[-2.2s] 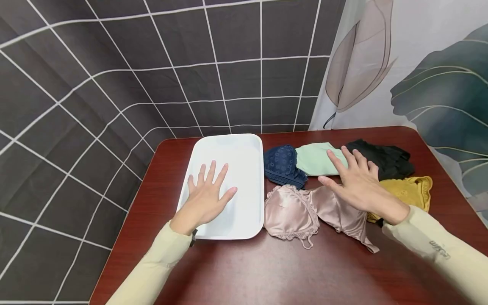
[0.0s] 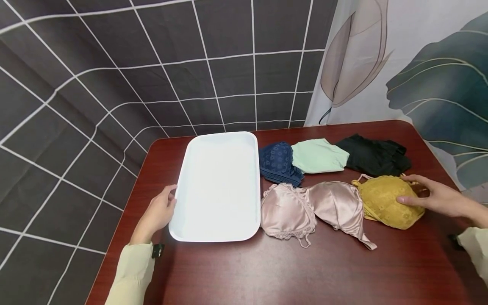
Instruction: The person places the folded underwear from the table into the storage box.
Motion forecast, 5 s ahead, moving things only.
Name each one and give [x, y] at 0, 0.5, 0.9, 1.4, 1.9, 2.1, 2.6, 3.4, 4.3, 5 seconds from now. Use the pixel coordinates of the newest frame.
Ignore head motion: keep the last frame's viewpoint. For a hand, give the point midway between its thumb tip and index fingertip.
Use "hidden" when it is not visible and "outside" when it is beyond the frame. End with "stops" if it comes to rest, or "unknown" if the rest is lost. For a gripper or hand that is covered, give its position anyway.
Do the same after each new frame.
mustard yellow lace bra: [390, 202] [389, 200] [389, 201] [389, 194] [391, 177] [388, 165] [389, 139] [327, 146] [223, 200] [220, 215]
right hand: [407, 188] [406, 189] [404, 190] [404, 186] [410, 175] [410, 166] [415, 138] [349, 149] [231, 197] [232, 208]

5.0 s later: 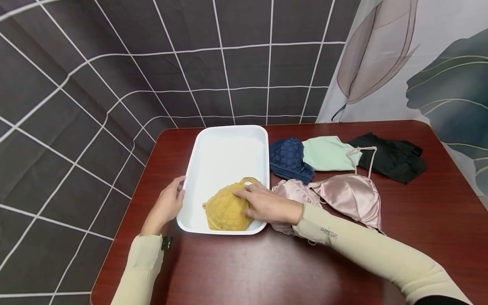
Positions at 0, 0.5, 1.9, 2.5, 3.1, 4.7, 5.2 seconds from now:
pink satin bra: [350, 197] [350, 197] [350, 197] [349, 197] [348, 193] [341, 141] hidden
right hand: [241, 203] [270, 179] [362, 190] [360, 191] [364, 191] [371, 141] unknown

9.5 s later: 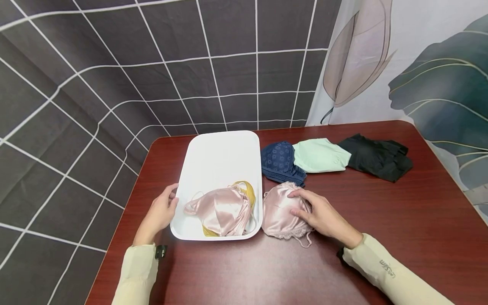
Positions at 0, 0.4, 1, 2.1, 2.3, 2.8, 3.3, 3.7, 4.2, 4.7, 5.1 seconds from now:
pink satin bra with ruffled lace trim: [287, 210] [287, 202] [289, 184] [213, 196] [217, 204] [219, 207] [220, 201] [215, 207] stops
right hand: [294, 205] [298, 202] [306, 188] [228, 196] [223, 202] [220, 208] [230, 197] [227, 205] [249, 179] [306, 156] [354, 143]

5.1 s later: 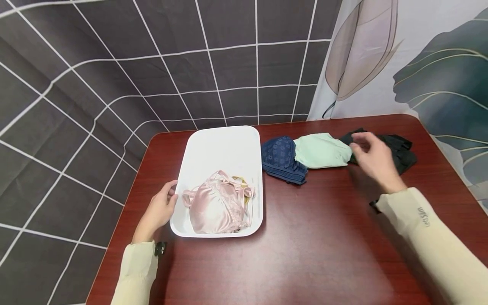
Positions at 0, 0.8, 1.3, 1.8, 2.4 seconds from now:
black folded underwear: [379, 152] [376, 152] [371, 152] [371, 150] [374, 118]
right hand: [357, 138] [383, 138] [379, 144] [383, 142] [400, 114]

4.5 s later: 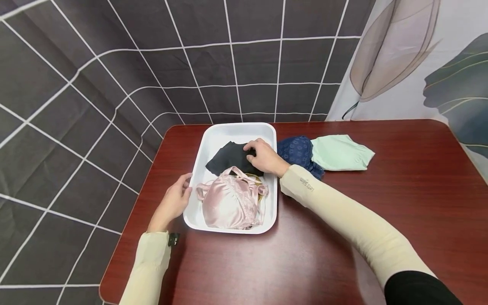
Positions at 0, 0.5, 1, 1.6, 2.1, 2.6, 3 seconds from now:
mint green folded bra: [341, 153] [341, 153] [341, 153] [340, 153] [339, 155] [340, 147] [342, 138]
right hand: [249, 153] [278, 137] [316, 134] [350, 142] [347, 149] [356, 140] [359, 127]

